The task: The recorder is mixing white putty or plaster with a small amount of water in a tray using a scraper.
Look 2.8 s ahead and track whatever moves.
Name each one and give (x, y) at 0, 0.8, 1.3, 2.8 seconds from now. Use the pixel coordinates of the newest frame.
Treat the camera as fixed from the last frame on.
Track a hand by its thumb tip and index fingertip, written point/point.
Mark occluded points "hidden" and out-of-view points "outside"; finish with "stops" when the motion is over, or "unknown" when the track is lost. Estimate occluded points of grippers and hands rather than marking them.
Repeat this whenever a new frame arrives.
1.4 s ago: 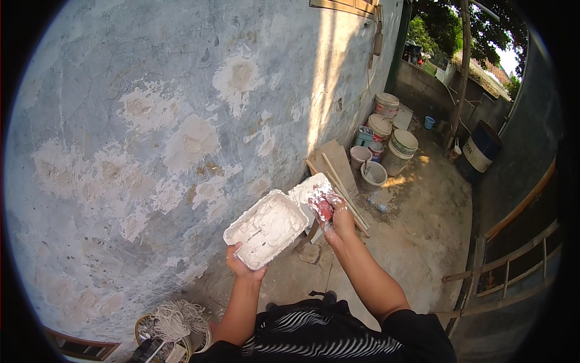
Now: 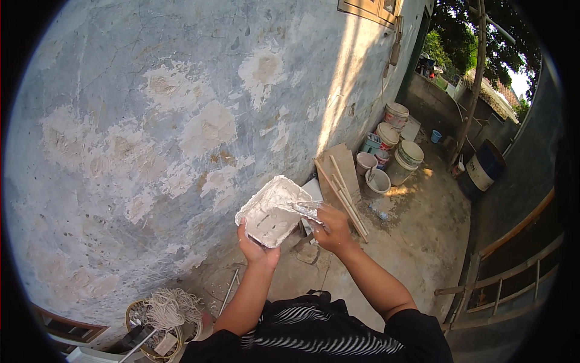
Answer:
rectangular plastic tray of white putty: (273, 211) (282, 205) (283, 205) (265, 223)
red putty-covered scraper: (302, 210) (282, 225) (283, 226) (333, 194)
left hand: (241, 219)/(258, 203) (246, 211)/(269, 195) (253, 211)/(270, 200) (227, 226)/(251, 211)
right hand: (311, 218)/(304, 209) (300, 239)/(289, 225) (293, 237)/(288, 227) (340, 195)/(340, 188)

